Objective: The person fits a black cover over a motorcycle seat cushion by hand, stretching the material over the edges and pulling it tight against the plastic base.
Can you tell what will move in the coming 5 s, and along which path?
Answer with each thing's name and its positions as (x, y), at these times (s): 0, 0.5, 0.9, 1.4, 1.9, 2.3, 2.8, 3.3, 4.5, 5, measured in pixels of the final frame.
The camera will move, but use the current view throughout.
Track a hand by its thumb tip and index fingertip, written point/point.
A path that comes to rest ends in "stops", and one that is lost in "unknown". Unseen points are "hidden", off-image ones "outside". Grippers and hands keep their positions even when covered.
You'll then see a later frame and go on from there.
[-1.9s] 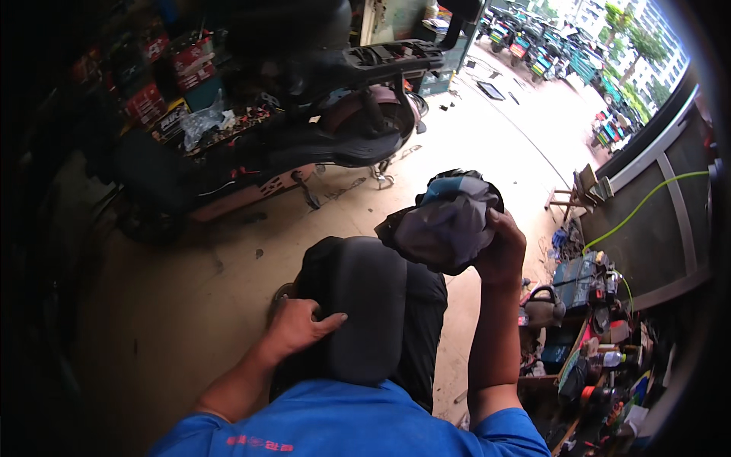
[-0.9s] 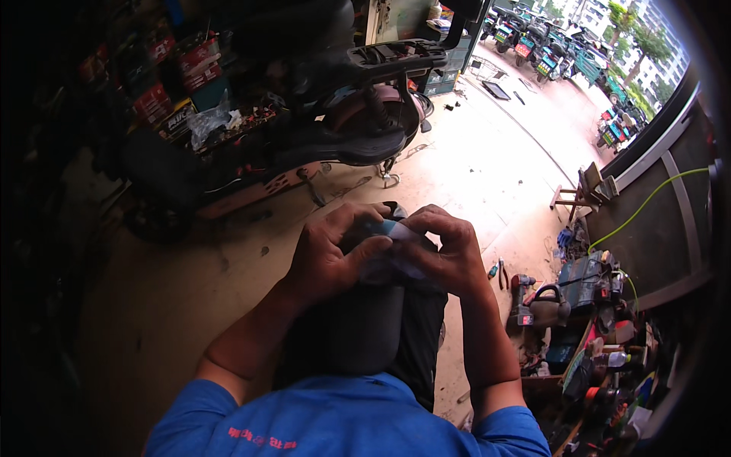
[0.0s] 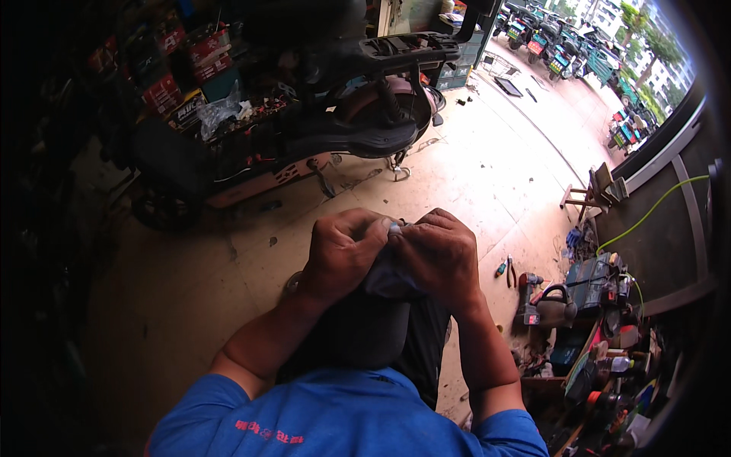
black seat cover with straps: (392, 263) (388, 267) (386, 251) (411, 220) (405, 213) (346, 138) (375, 153) (375, 238) (377, 349) (369, 382)
left hand: (383, 224)/(392, 226) (379, 232)/(381, 232) (316, 180)/(326, 187) (271, 181)/(278, 180) (396, 188)/(400, 174) (339, 109)/(369, 94) (317, 148)/(342, 131) (256, 195)/(265, 177) (318, 382)/(325, 368) (307, 366)/(311, 348)
right hand: (398, 243)/(398, 235) (393, 253)/(392, 244) (406, 253)/(407, 248) (530, 229)/(519, 207) (470, 175)/(446, 170) (445, 220)/(428, 211) (478, 207)/(431, 171) (523, 246)/(478, 226) (445, 389)/(465, 378) (474, 436)/(461, 406)

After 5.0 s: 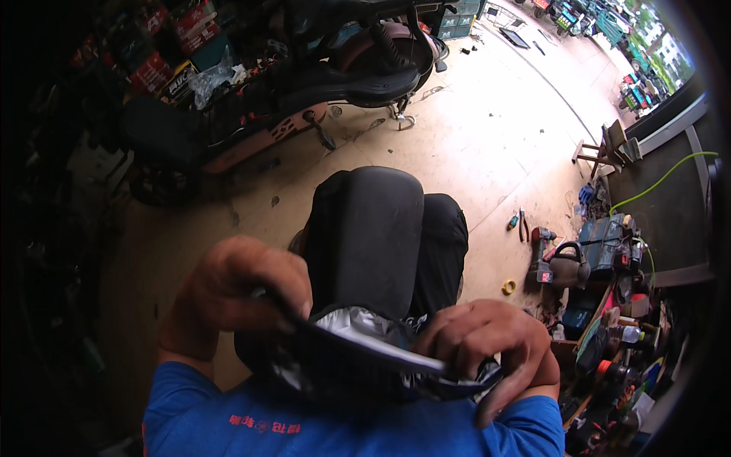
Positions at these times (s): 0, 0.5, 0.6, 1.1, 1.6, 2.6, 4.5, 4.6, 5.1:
black seat cushion with white plastic base: (377, 240) (377, 240) (377, 240) (377, 240) (377, 240) (345, 262) (384, 275) (386, 276) (376, 319)
black seat cover with straps: (365, 354) (379, 285) (371, 268) (384, 224) (378, 245) (350, 249) (391, 204) (392, 203) (380, 193)
left hand: (294, 336)/(297, 314) (314, 251)/(326, 244) (326, 214)/(334, 209) (344, 167)/(346, 174) (323, 213)/(334, 214) (321, 298)/(324, 282) (316, 220)/(344, 226) (315, 223)/(344, 228) (332, 236)/(347, 240)
right hand: (487, 418)/(474, 382) (471, 281)/(464, 275) (452, 266)/(448, 242) (421, 181)/(417, 190) (435, 225)/(423, 223) (407, 297)/(410, 302) (454, 261)/(458, 259) (454, 262)/(459, 259) (457, 273)/(461, 251)

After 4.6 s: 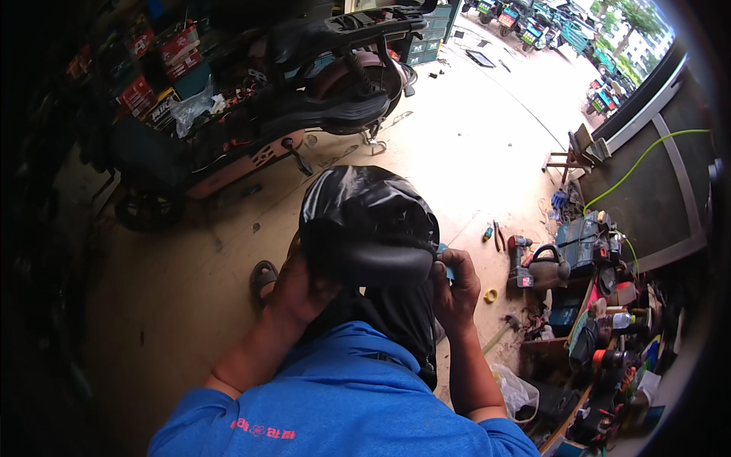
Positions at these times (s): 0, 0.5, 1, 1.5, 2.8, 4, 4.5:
black seat cushion with white plastic base: (369, 246) (363, 228) (353, 219) (364, 198) (371, 267) (381, 275) (371, 258)
black seat cover with straps: (370, 213) (359, 201) (356, 212) (368, 194) (369, 262) (376, 266) (372, 259)
left hand: (301, 235)/(327, 239) (317, 244)/(331, 248) (303, 238)/(325, 229) (320, 215)/(345, 219) (355, 249)/(347, 230) (358, 270)/(338, 224) (352, 264)/(327, 217)
right hand: (432, 264)/(436, 261) (434, 268)/(435, 245) (415, 276)/(412, 263) (424, 235)/(415, 213) (417, 242)/(425, 223) (436, 209)/(429, 210) (416, 211)/(421, 200)

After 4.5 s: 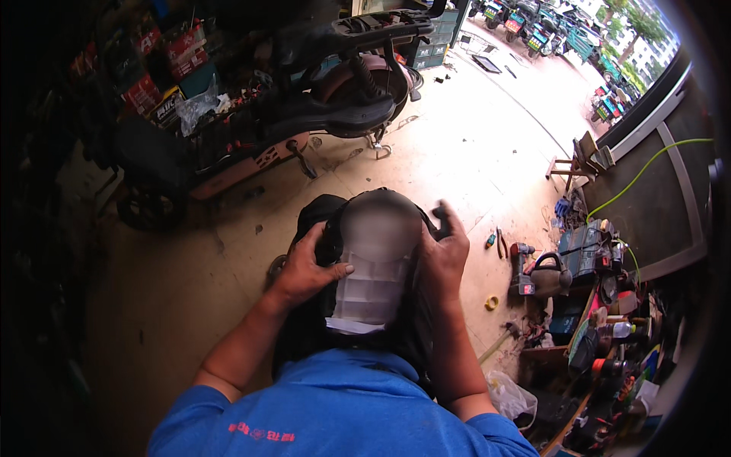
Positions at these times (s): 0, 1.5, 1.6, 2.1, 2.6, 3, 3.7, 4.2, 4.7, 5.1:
left hand: (353, 270)/(329, 221) (363, 215)/(352, 192) (355, 237)/(332, 195) (354, 275)/(350, 247) (368, 271)/(363, 245) (358, 260)/(356, 255) (347, 280)/(347, 268) (351, 292)/(353, 277) (350, 295)/(347, 294) (350, 302)/(346, 301)
right hand: (419, 217)/(423, 206) (404, 219)/(408, 208) (407, 219)/(412, 208) (392, 255)/(388, 241) (392, 261)/(391, 242) (389, 324)/(388, 305) (392, 284)/(396, 283) (387, 276)/(391, 271) (386, 270)/(392, 267) (381, 264)/(388, 263)

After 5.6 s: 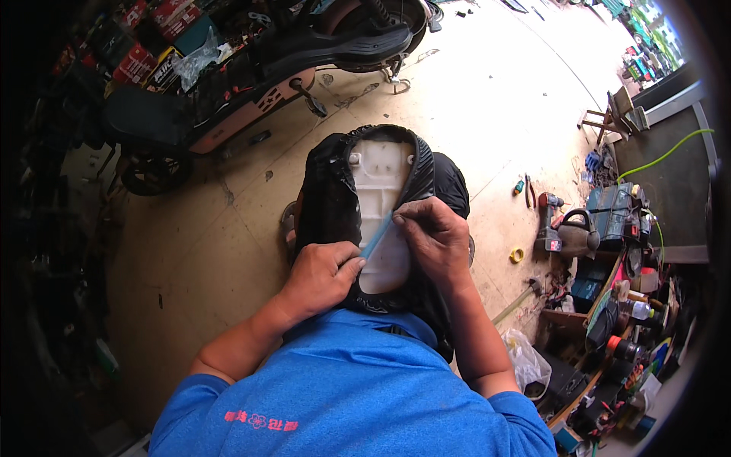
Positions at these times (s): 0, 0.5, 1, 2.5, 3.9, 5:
black seat cushion with white plastic base: (382, 215) (382, 215) (382, 215) (379, 217) (395, 34) (419, 42)
black seat cover with straps: (383, 217) (381, 218) (382, 218) (379, 218) (397, 48) (421, 60)
left hand: (360, 260)/(355, 264) (360, 258)/(356, 263) (356, 259)/(358, 258) (348, 244)/(309, 210) (333, 43)/(361, 26) (400, 98)/(402, 72)
right hand: (399, 220)/(404, 218) (408, 247)/(408, 238) (408, 232)/(401, 222) (411, 214)/(437, 182) (452, 76)/(432, 78) (468, 81)/(436, 83)

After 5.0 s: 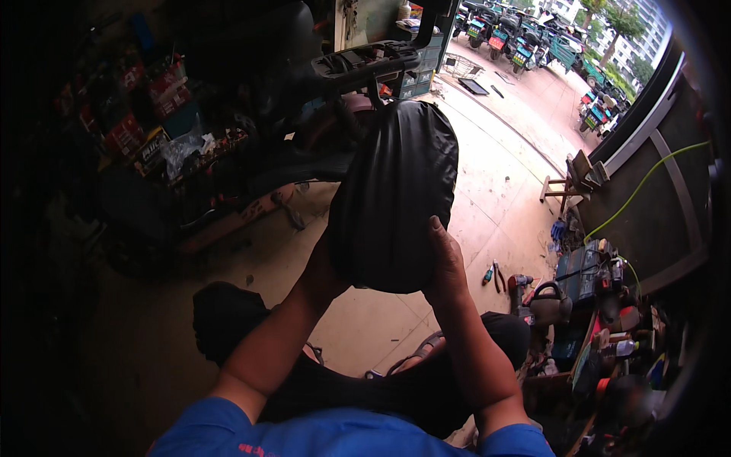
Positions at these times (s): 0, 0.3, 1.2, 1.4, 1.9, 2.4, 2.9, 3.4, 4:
black seat cushion with white plastic base: (394, 199) (397, 201) (407, 219) (407, 220) (417, 205) (399, 210) (399, 216) (407, 226) (418, 251)
black seat cover with straps: (394, 199) (397, 201) (406, 218) (407, 219) (415, 204) (396, 210) (396, 216) (405, 226) (416, 250)
left hand: (377, 240)/(378, 212) (384, 239)/(385, 213) (388, 247)/(371, 191) (381, 234)/(367, 193) (338, 212)/(381, 219) (343, 212)/(362, 219) (350, 219)/(371, 226) (355, 234)/(357, 256) (344, 257)/(370, 254)
right hand: (436, 218)/(407, 214) (436, 217)/(404, 213) (437, 214)/(417, 214) (435, 218)/(416, 216) (426, 225)/(424, 216) (450, 211)/(411, 215) (421, 221)/(409, 222) (473, 193)/(462, 177) (499, 224)/(458, 209)

